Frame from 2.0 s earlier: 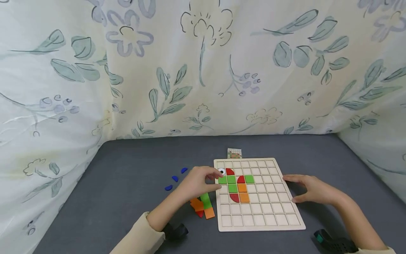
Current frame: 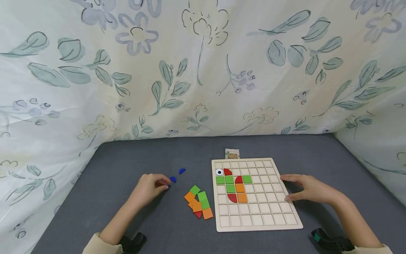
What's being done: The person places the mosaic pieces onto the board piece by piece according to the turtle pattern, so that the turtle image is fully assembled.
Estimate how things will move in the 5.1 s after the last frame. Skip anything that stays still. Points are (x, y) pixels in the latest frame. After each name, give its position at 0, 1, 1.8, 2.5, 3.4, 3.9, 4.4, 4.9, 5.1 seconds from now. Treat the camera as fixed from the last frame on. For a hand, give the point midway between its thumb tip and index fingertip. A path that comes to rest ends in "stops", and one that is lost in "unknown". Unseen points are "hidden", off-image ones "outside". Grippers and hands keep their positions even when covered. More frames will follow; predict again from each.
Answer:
blue semicircle tile: (168, 186) (240, 204) (243, 208) (246, 212) stops
left hand: (170, 187) (244, 202) (252, 214) (229, 188) (196, 181) (200, 189) stops

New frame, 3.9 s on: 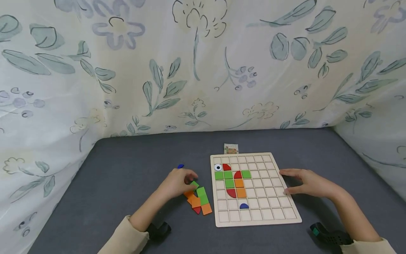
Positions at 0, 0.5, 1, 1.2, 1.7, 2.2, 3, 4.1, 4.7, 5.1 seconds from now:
orange square tile: (188, 193) (188, 193) (188, 193) (188, 193) (188, 193) (189, 191) (184, 192) (217, 182) (249, 182) (250, 184)
left hand: (198, 185) (199, 186) (199, 186) (199, 186) (199, 186) (195, 189) (192, 190) (225, 182) (255, 184) (256, 186)

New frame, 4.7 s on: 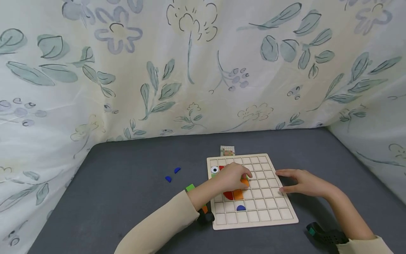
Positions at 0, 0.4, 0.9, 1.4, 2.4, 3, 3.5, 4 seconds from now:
left hand: (251, 185) (253, 187) (252, 186) (251, 183) (202, 180) (196, 190) stops

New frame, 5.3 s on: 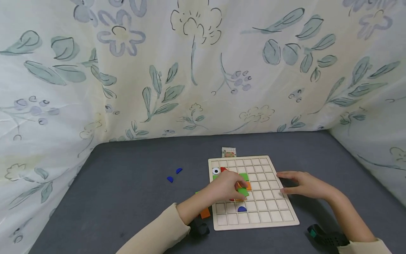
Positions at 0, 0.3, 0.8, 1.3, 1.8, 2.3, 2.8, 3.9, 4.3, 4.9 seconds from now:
orange square tile: (194, 205) (194, 205) (194, 205) (194, 205) (194, 205) (194, 205) (194, 202) (193, 202) (191, 199) (200, 192)
left hand: (248, 195) (254, 197) (253, 198) (254, 192) (234, 185) (204, 189) (200, 201) (198, 204) (196, 201) (206, 193)

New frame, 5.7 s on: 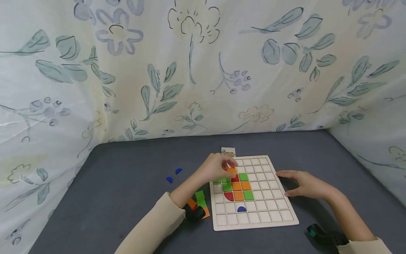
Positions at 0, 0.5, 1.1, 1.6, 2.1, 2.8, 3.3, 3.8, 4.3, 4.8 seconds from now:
orange square tile: (232, 171) (247, 170) (252, 175) stops
left hand: (238, 172) (252, 172) (258, 177) (258, 178) (259, 178) (235, 164) (199, 173) (194, 180) (204, 200) (206, 206)

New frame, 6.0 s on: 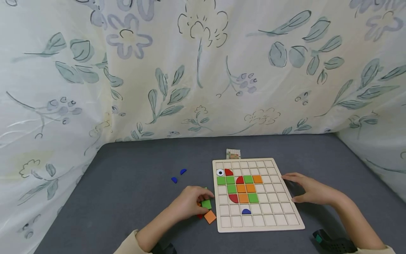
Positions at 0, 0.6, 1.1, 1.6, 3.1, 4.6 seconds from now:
green square tile: (206, 205) (204, 196) (203, 191) (210, 189) (261, 188) (260, 188)
left hand: (213, 206) (209, 198) (207, 194) (216, 191) (266, 190) (211, 186)

